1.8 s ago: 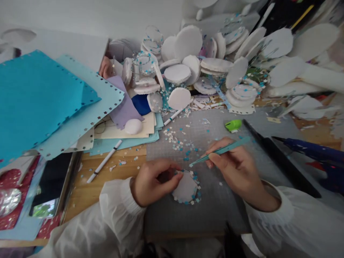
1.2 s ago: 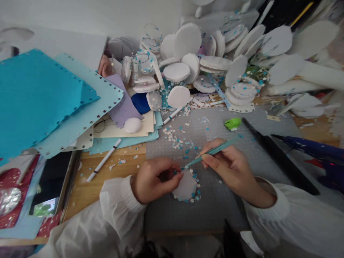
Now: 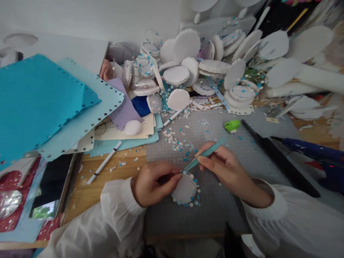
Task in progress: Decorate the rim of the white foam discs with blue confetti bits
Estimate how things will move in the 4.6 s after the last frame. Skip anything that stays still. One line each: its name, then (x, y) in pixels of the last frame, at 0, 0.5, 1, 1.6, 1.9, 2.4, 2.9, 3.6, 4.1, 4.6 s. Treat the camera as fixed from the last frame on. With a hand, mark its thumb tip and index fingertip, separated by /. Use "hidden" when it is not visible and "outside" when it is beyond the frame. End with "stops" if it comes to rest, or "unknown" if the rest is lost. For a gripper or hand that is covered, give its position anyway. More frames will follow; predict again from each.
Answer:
teal tweezers: (205, 154) (201, 158) (200, 159) (198, 163) (202, 160) (201, 159) (210, 148) (245, 133) (225, 147) (214, 154)
white foam disc with confetti rim: (184, 189) (185, 192) (185, 193) (178, 193) stops
left hand: (179, 178)/(180, 180) (180, 181)/(183, 182) (181, 181)/(184, 183) (185, 183)/(178, 187) (185, 181)/(178, 186) (182, 174)/(177, 189) (181, 175)/(173, 191) (181, 174)/(176, 190) (178, 172)/(181, 181) (179, 172)/(181, 175)
right hand: (198, 159)/(199, 158) (195, 161)/(195, 161) (194, 162)/(195, 162) (192, 166)/(193, 167) (194, 164)/(195, 163) (195, 162)/(194, 161) (205, 149)/(205, 149) (228, 135)/(233, 131) (208, 148)/(217, 146) (202, 156)/(206, 155)

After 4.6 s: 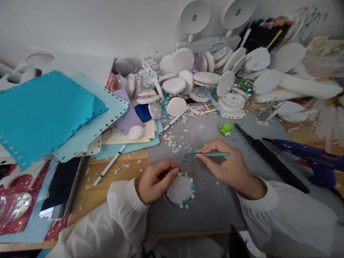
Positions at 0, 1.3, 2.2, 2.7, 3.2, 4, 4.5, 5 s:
teal tweezers: (210, 154) (212, 162) (211, 159) (221, 159) (203, 217) (160, 189) (159, 191) (161, 194)
blue hot glue gun: (309, 155) (309, 155) (309, 155) (309, 155) (309, 155) (309, 155) (308, 154) (335, 131)
left hand: (179, 171)/(181, 174) (181, 169)/(182, 168) (180, 170)/(184, 169) (180, 171)/(182, 170) (178, 177)/(184, 178) (173, 169)/(167, 183) (177, 171)/(168, 185) (178, 174)/(170, 188)
right hand: (199, 156)/(203, 155) (200, 165)/(210, 164) (201, 162)/(211, 160) (205, 159)/(214, 160) (212, 221)/(194, 210) unknown

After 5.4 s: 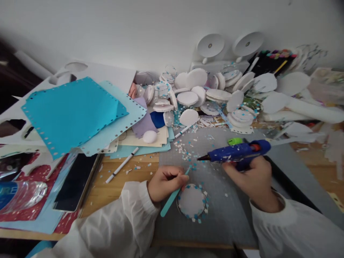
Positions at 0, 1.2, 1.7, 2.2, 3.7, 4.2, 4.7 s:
teal tweezers: (175, 193) (178, 196) (178, 196) (178, 196) (176, 199) (176, 201) (179, 195)
blue hot glue gun: (239, 153) (234, 160) (233, 161) (233, 162) outside (335, 169) (325, 174)
left hand: (191, 176)/(180, 192) (193, 182)/(181, 197) (194, 182)/(181, 197) (193, 183)/(180, 197) (194, 183)/(181, 197) (193, 184)/(183, 197) (186, 172)/(187, 187)
right hand: (228, 159)/(238, 168) (225, 163)/(237, 173) (225, 163)/(240, 178) (225, 163)/(235, 174) (320, 178)/(328, 174) unknown

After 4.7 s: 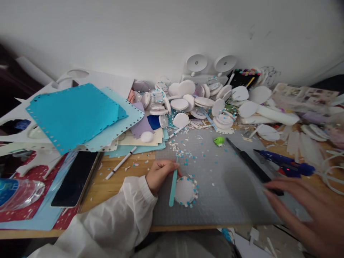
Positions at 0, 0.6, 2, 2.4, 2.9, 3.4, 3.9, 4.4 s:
teal tweezers: (174, 183) (181, 183) (204, 158) (203, 160) (201, 159) (199, 159) (203, 155) (204, 156)
left hand: (179, 164)/(180, 177) (176, 158)/(168, 175) (185, 173)/(182, 178) (185, 173)/(183, 179) (185, 173)/(182, 179) (185, 173)/(183, 180) (185, 175)/(185, 180) (95, 168)/(92, 163)
right hand: (254, 195)/(253, 187) (181, 173)/(176, 171) (201, 160)/(202, 161) (200, 161)/(201, 161) (197, 160)/(200, 160) (196, 160)/(197, 160) (203, 152)/(203, 154) (203, 152)/(206, 155)

